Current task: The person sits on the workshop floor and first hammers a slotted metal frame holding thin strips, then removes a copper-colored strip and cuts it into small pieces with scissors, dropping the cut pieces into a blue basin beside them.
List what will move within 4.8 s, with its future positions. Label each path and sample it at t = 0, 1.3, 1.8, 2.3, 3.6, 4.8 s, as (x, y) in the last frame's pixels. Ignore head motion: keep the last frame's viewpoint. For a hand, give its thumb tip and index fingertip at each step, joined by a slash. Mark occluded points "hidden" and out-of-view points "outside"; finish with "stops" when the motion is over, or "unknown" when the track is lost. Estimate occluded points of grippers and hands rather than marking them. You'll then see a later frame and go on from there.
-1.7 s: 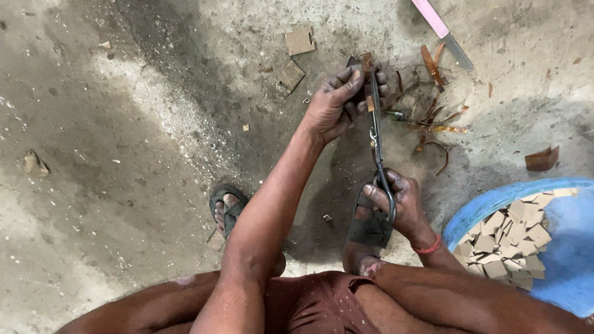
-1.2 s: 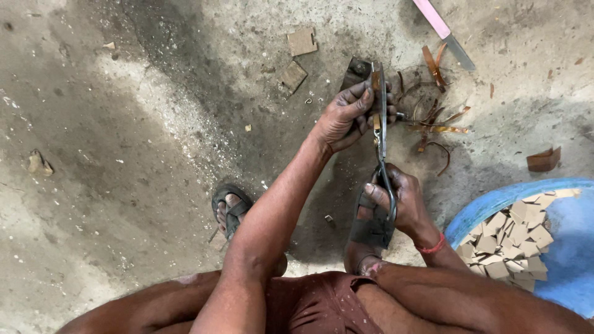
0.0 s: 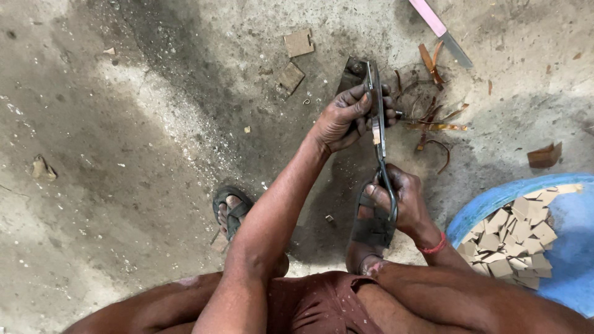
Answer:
large black-handled scissors: (380, 141) (474, 123) (452, 116) (477, 120) (453, 112) (453, 112)
bent dark metal strip with hole: (352, 76) (352, 76) (366, 88) (399, 92) (442, 124) (427, 134)
thin copper-brown strip: (376, 122) (448, 72) (462, 24) stops
left hand: (369, 97)/(386, 88) (434, 104)/(446, 78) (340, 101)/(333, 86) (373, 96)/(371, 96) (413, 127)/(411, 121) (402, 131)/(403, 139)
right hand: (370, 189)/(377, 187) (443, 158)/(437, 165) (417, 148)/(422, 163) (429, 135)/(450, 153) (443, 113)/(439, 104) (420, 148)/(419, 129)

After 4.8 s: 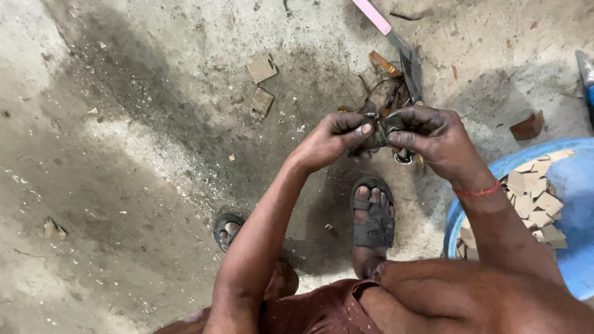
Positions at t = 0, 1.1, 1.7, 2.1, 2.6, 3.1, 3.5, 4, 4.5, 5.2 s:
large black-handled scissors: (417, 102) (417, 102) (417, 102) (417, 102) (417, 102) (417, 102) (417, 102) (417, 102) (418, 109) (434, 112)
bent dark metal strip with hole: (379, 132) (402, 119) (411, 128) (404, 129) (393, 109) (386, 114) (381, 137) (345, 97) (322, 86) (332, 95)
left hand: (372, 129)/(377, 135) (380, 130)/(384, 119) (392, 141)/(394, 135) (390, 137)/(392, 123) (369, 113)/(374, 77) (368, 115)/(373, 79) (371, 147)/(373, 135) (340, 110)/(345, 109) (322, 94)/(320, 93) (332, 104)/(334, 95)
right hand: (393, 141)/(389, 123) (415, 125)/(422, 113) (432, 125)/(435, 113) (420, 125)/(428, 113) (405, 149)/(401, 145) (394, 153)/(394, 145) (382, 134)/(391, 120) (451, 105)/(459, 100) (399, 153)/(430, 137) (456, 142)/(436, 148)

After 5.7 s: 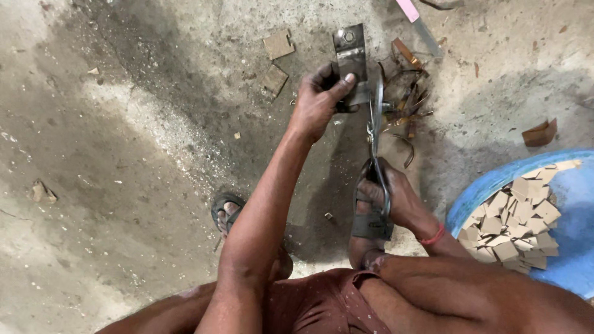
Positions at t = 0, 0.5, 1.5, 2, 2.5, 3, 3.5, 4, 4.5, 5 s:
large black-handled scissors: (373, 133) (371, 129) (383, 130) (385, 129) (388, 131) (392, 128) (396, 128) (398, 126) (399, 124) (372, 135)
bent dark metal strip with hole: (352, 67) (354, 72) (373, 82) (371, 82) (376, 95) (381, 104) (385, 111) (386, 114) (387, 117) (356, 66)
left hand: (351, 76)/(353, 73) (355, 83)/(355, 70) (372, 96)/(372, 86) (366, 76)/(368, 67) (372, 88)/(375, 83) (378, 96)/(376, 90) (382, 101)/(382, 95) (385, 106)/(386, 105) (386, 109)/(389, 110) (355, 74)/(354, 68)
right hand: (357, 183)/(364, 174) (355, 177)/(372, 174) (369, 176)/(379, 176) (372, 179)/(379, 178) (373, 182)/(381, 179) (377, 172)/(389, 171) (382, 176)/(386, 169) (388, 173)/(393, 173) (387, 161)/(386, 153) (366, 189)/(374, 181)

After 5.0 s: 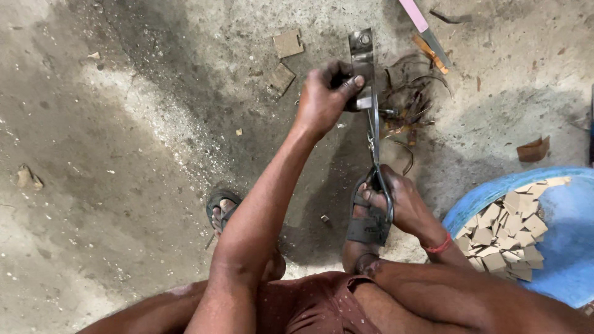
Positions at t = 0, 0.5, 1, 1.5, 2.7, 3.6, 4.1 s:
large black-handled scissors: (373, 139) (376, 138) (377, 137) (380, 140) (387, 142) (384, 142) (387, 138)
bent dark metal strip with hole: (362, 71) (367, 79) (369, 78) (374, 76) (384, 98) (377, 110) (382, 117)
left hand: (361, 78)/(359, 72) (364, 87)/(363, 86) (367, 87)/(364, 86) (370, 87)/(370, 83) (383, 108)/(376, 88) (375, 92)/(366, 76) (380, 100)/(377, 96)
right hand: (364, 193)/(372, 185) (364, 189)/(376, 183) (362, 188)/(376, 181) (367, 188)/(376, 190) (369, 183)/(379, 183) (369, 188)/(378, 188) (373, 182)/(378, 181)

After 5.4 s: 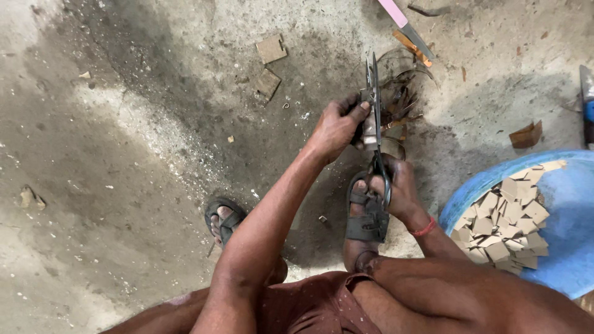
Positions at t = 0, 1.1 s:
right hand: (370, 179)/(372, 177) (359, 173)/(360, 166)

